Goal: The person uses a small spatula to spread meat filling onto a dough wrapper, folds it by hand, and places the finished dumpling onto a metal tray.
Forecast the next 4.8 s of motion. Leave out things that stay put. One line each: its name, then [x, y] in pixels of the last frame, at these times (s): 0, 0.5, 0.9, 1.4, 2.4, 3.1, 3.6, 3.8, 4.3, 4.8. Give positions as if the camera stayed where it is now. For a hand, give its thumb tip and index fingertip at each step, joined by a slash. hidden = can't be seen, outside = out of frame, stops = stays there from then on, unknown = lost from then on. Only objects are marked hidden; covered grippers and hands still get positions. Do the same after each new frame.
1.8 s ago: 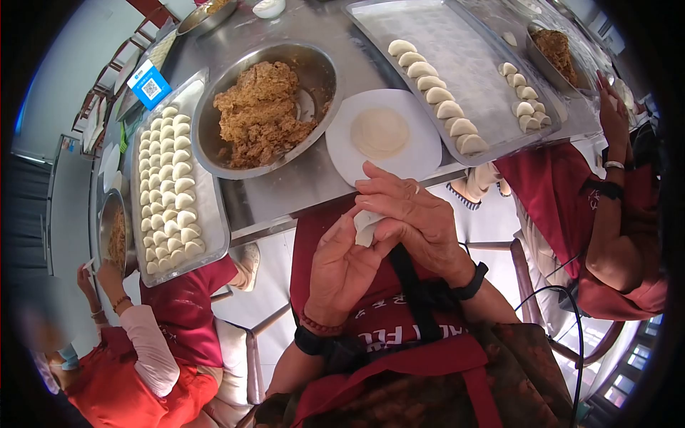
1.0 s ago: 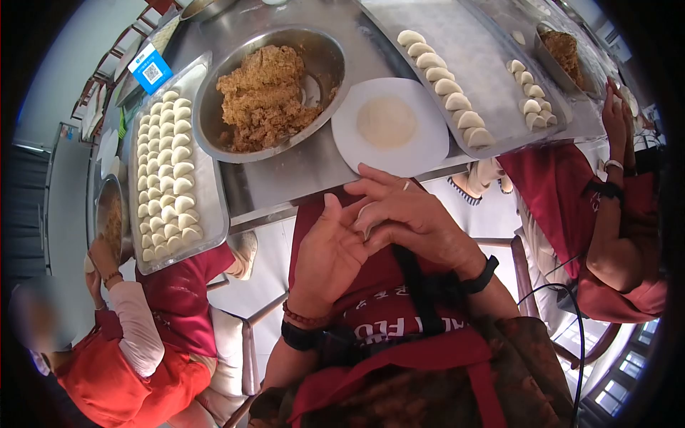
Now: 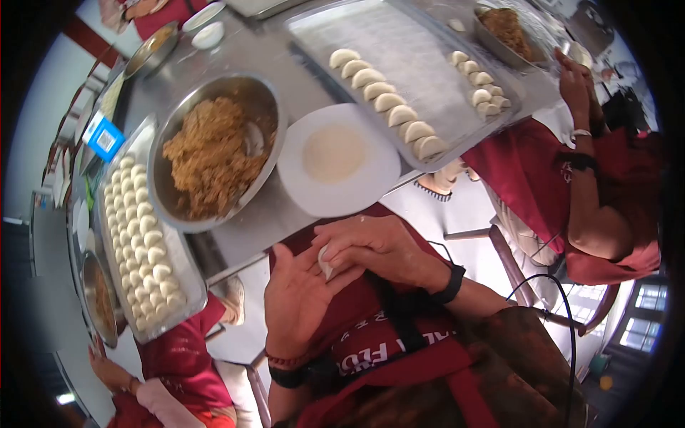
folded dumpling: [326, 260] [361, 156] [365, 40] [336, 45] [331, 51] stops
round dough wrapper: [334, 153] [334, 153] [334, 153] [334, 153] [334, 153] [334, 153] [324, 158] [334, 169] [289, 255] [260, 267]
left hand: [274, 245]/[335, 236] [259, 207]/[282, 201] [262, 194]/[272, 189] [263, 202]/[274, 194] [267, 197]/[277, 192] [271, 201]/[276, 194] [278, 217]/[293, 211] [282, 221]/[307, 212] [264, 247]/[283, 228] [236, 258]/[248, 243]
right hand: [336, 258]/[329, 254] [364, 136]/[352, 136] [354, 28]/[351, 33] [328, 38]/[327, 41] [323, 45]/[318, 44] [323, 172]/[318, 143] [331, 148]/[327, 144] [355, 138]/[332, 138] [289, 210]/[281, 193] [220, 209]/[225, 195]

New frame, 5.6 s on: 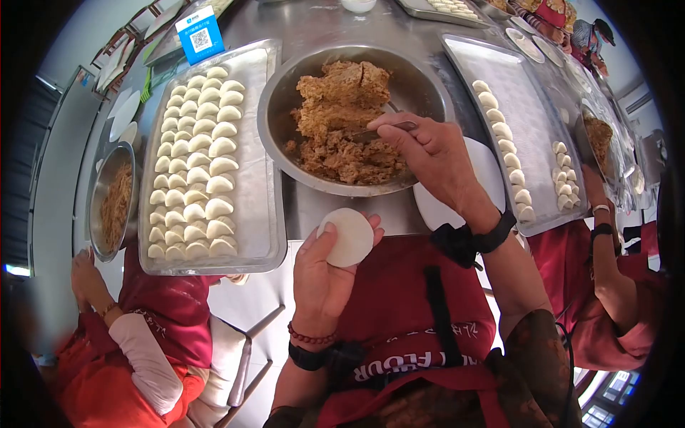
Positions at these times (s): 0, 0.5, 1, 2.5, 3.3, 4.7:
round dough wrapper: [346, 236] [337, 226] [341, 218] [325, 214] [326, 225] [343, 241]
small metal spatula: [380, 131] [379, 161] [397, 170] [371, 171] [360, 247] [386, 262]
left hand: [331, 225]/[349, 215] [317, 214]/[339, 199] [308, 202]/[331, 179] [285, 201]/[316, 180] [283, 213]/[327, 194] [299, 229]/[344, 214]
right hand: [385, 131]/[377, 126] [381, 161]/[373, 156] [409, 166]/[392, 165] [385, 174]/[372, 167] [386, 282]/[378, 273] [404, 297]/[404, 286]

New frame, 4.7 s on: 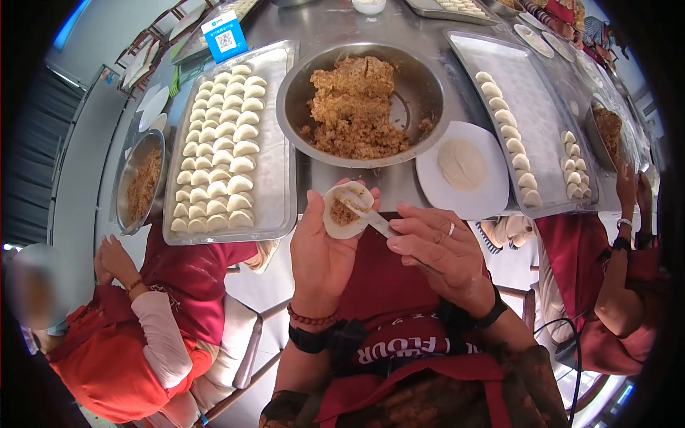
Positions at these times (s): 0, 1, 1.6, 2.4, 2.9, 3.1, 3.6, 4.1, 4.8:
round dough wrapper: [347, 210] [349, 213] [346, 212] [369, 216] [393, 228] [403, 233] [419, 235] [426, 236] [420, 234]
small metal spatula: [382, 226] [380, 239] [376, 244] [399, 155] stops
left hand: [306, 194]/[347, 184] [307, 198]/[348, 186] [304, 198]/[343, 184] [330, 199]/[373, 193] [352, 206]/[397, 201] [363, 209]/[406, 205] [435, 244]/[431, 213] [441, 250]/[435, 216] [429, 244]/[420, 206]
right hand: [398, 259]/[395, 242] [397, 266]/[394, 256] [399, 270]/[395, 262] [404, 161]/[403, 144] [423, 247]/[419, 229] [423, 250]/[421, 235] [431, 247]/[433, 233] [436, 239]/[435, 213] [438, 241]/[422, 216]

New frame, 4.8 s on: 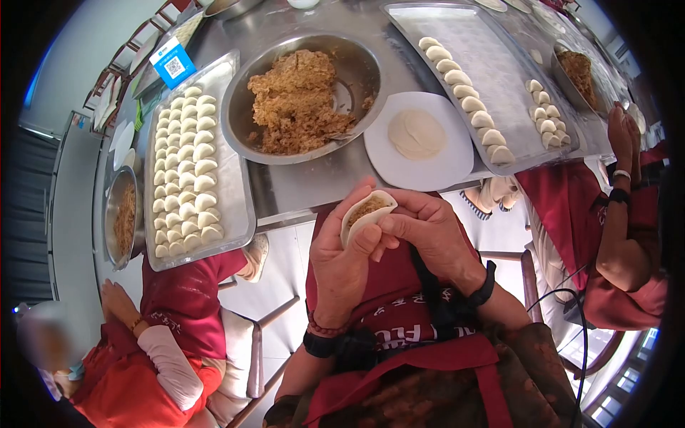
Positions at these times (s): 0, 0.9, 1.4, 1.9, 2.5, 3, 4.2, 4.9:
round dough wrapper: [366, 216] [367, 218] [366, 220] [367, 224] [375, 228] [368, 225] [365, 234] [364, 234]
left hand: [372, 225]/[365, 187] [369, 219]/[371, 186] [374, 221]/[375, 192] [379, 222]/[371, 187] [375, 222]/[378, 196] [329, 205]/[379, 203] [328, 206]/[384, 209] [342, 210]/[375, 208]
right hand: [386, 220]/[368, 197] [392, 201]/[382, 187] [391, 208]/[385, 195] [388, 216]/[379, 214] [382, 232]/[371, 223] [386, 218]/[381, 214] [375, 234]/[369, 224] [371, 237]/[370, 228]

